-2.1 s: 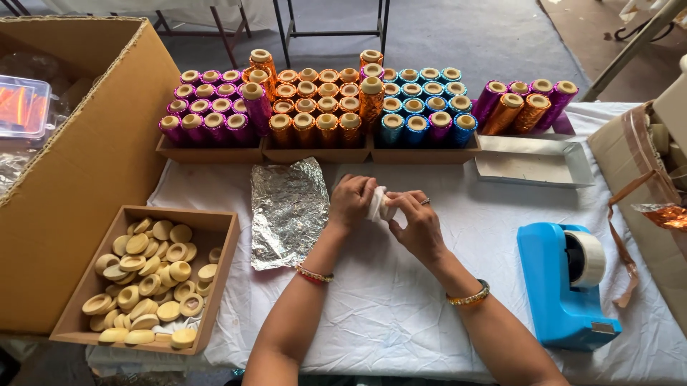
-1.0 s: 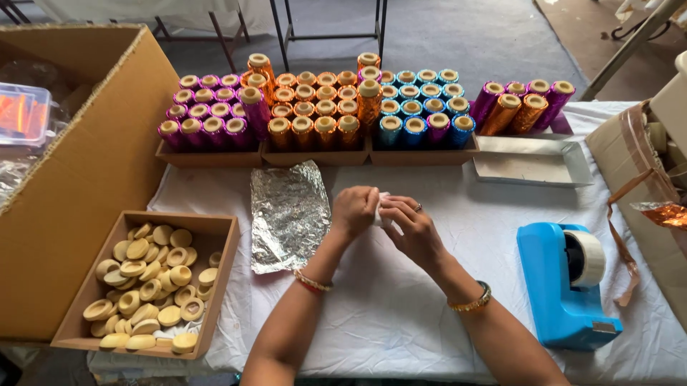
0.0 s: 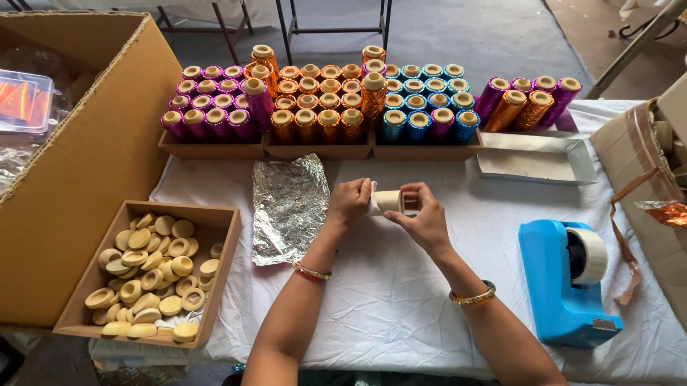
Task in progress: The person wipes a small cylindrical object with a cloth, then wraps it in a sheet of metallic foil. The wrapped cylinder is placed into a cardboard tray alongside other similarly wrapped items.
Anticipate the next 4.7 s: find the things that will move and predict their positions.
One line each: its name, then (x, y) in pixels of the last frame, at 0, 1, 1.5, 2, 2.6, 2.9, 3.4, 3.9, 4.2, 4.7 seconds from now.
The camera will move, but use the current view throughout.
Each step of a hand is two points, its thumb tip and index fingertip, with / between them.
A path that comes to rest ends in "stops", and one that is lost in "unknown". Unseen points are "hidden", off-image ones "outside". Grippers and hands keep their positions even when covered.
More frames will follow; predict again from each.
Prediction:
pale wooden cylinder: (386, 200) (391, 215) (392, 214) (387, 201) (389, 207) (389, 208) (389, 208) (381, 211) (381, 207) (381, 199)
small white cloth: (372, 198) (389, 212) (390, 210) (372, 199) (374, 205) (392, 216) (375, 207) (369, 200) (390, 215) (349, 185)
left hand: (370, 180)/(371, 190) (387, 187)/(387, 195) (385, 186)/(390, 193) (370, 178)/(377, 188) (371, 179)/(377, 189) (388, 188)/(390, 195) (375, 182)/(378, 189) (365, 176)/(372, 185) (390, 190)/(386, 196) (335, 168)/(358, 165)
right hand: (385, 213)/(401, 194) (384, 221)/(390, 203) (388, 220)/(395, 200) (387, 211)/(403, 187) (385, 217)/(396, 198) (387, 224)/(388, 203) (387, 222)/(397, 194) (386, 226)/(383, 196) (390, 221)/(392, 202) (380, 219)/(391, 189)

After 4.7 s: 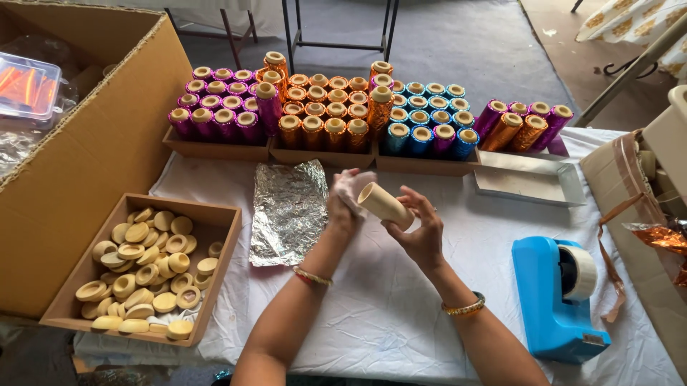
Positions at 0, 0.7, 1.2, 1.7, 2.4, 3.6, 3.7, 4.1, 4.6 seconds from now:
small white cloth: (353, 192) (384, 205) (391, 206) (398, 204) (400, 208) (391, 207) (379, 204) (398, 203) (402, 203)
left hand: (340, 174)/(363, 173) (381, 187)/(386, 190) (385, 190)/(390, 195) (395, 192)/(387, 192) (397, 194)/(400, 200) (390, 191)/(391, 197) (379, 187)/(381, 195) (392, 195)/(393, 203) (397, 199)/(398, 201)
right hand: (383, 226)/(397, 197) (391, 220)/(404, 207) (392, 221)/(398, 213) (392, 223)/(396, 216) (398, 219)/(403, 221) (395, 219)/(397, 220) (391, 221)/(399, 218) (392, 226)/(399, 225) (393, 227)/(398, 222)

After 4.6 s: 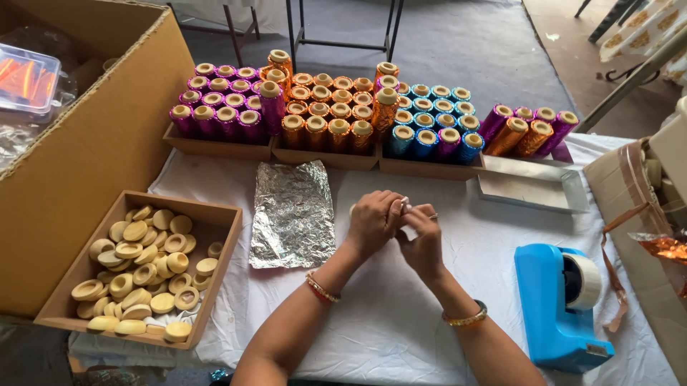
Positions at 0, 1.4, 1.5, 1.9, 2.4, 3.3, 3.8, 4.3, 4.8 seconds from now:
pale wooden cylinder: hidden hidden (384, 216) (393, 209) (386, 212) (388, 211) (393, 208) (394, 219) (395, 230)
small white cloth: (403, 204) (397, 205) (379, 212) (386, 209) (368, 209) (371, 211) (372, 189) (424, 210) (387, 206)
left hand: (397, 199)/(398, 201) (393, 198)/(393, 205) (384, 194)/(383, 207) (387, 195)/(384, 201) (376, 192)/(379, 206) (366, 187)/(381, 191) (367, 183)/(375, 190) (408, 207)/(412, 201) (383, 192)/(398, 198)
right hand: (393, 227)/(398, 223) (386, 228)/(390, 228) (386, 227)/(388, 229) (387, 221)/(396, 216) (392, 226)/(402, 224) (399, 221)/(409, 225) (398, 223)/(407, 209) (394, 223)/(401, 209) (388, 241)/(392, 216)

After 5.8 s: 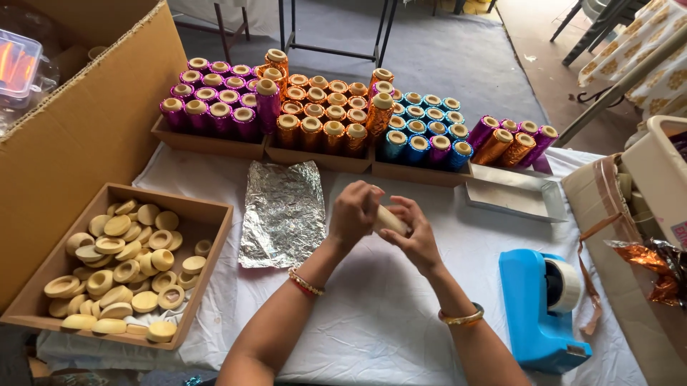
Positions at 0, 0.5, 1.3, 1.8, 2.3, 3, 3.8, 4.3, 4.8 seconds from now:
pale wooden cylinder: (389, 220) (388, 227) (404, 206) (398, 210) stops
small white cloth: (376, 192) (372, 206) (362, 208) (345, 191) (329, 187) (302, 183) (299, 178) (307, 174) (306, 172)
left hand: (377, 192)/(380, 197) (381, 199)/(378, 212) (351, 180)/(368, 191) (331, 175)/(333, 168) (320, 165)/(329, 166) (280, 165)/(304, 156) (313, 177)/(305, 169) (302, 178)/(278, 154) (300, 172)/(310, 165)
right hand: (381, 235)/(393, 207) (394, 232)/(393, 212) (387, 222)/(402, 203) (389, 217)/(423, 188) (377, 235)/(375, 228) (306, 220)/(296, 201) (313, 190)/(298, 190) (323, 177)/(319, 164) (324, 169)/(317, 156)

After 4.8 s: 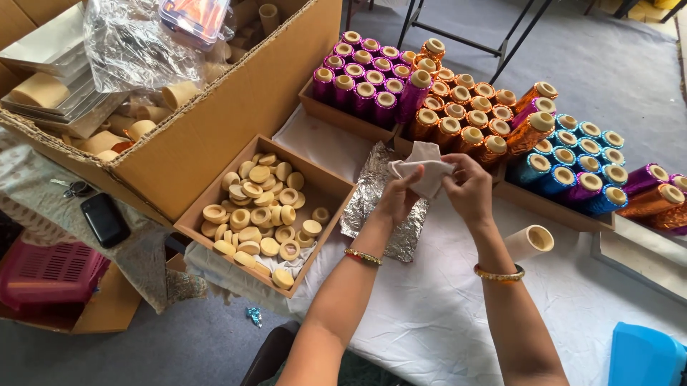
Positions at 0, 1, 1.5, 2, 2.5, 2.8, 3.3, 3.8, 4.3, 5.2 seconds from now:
small white cloth: (424, 169) (428, 183) (449, 179) (446, 200) (464, 209) (445, 197) (450, 208) (445, 205) (437, 197) (449, 208)
round wooden cap: (289, 196) (295, 197) hidden hidden hidden hidden hidden hidden hidden (458, 214)
left hand: (417, 167)/(427, 161) (418, 174)/(418, 169) (430, 181)/(447, 171) (442, 184)/(456, 188) (458, 199)/(468, 190) (434, 189)/(453, 191) (445, 196)/(462, 197) (441, 193)/(461, 197) (424, 189)/(440, 186) (440, 204)/(458, 203)
right hand: (446, 173)/(445, 158) (297, 207)/(290, 200) (438, 200)/(443, 190) (438, 211)/(441, 203) (442, 208)/(439, 207) (444, 216)/(445, 207) (445, 217)/(451, 205) (438, 220)/(439, 215) (437, 217)/(436, 207) (456, 208)/(472, 190)

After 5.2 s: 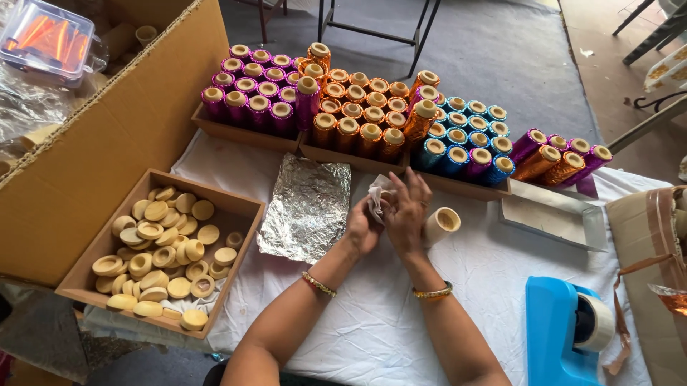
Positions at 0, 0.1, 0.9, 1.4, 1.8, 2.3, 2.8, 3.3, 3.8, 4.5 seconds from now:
small white cloth: (379, 196) (381, 193) (388, 198) (390, 191) (381, 193) (373, 193) (379, 200) (380, 198) (371, 193) (364, 200)
left hand: (370, 194)/(386, 190) (370, 192)/(386, 188) (378, 189)/(389, 180) (382, 189)/(391, 177) (369, 186)/(395, 187) (365, 189)/(385, 186) (369, 192)/(376, 176) (371, 199)/(376, 181) (361, 189)/(372, 180) (352, 194)/(368, 192)
right hand: (379, 197)/(389, 177) (381, 197)/(387, 184) (385, 208)/(386, 192) (387, 203)/(388, 183) (375, 212)/(374, 196) (372, 217)/(371, 201) (369, 215)/(372, 201) (379, 209)/(383, 191) (379, 210)/(386, 182) (379, 205)/(383, 192)

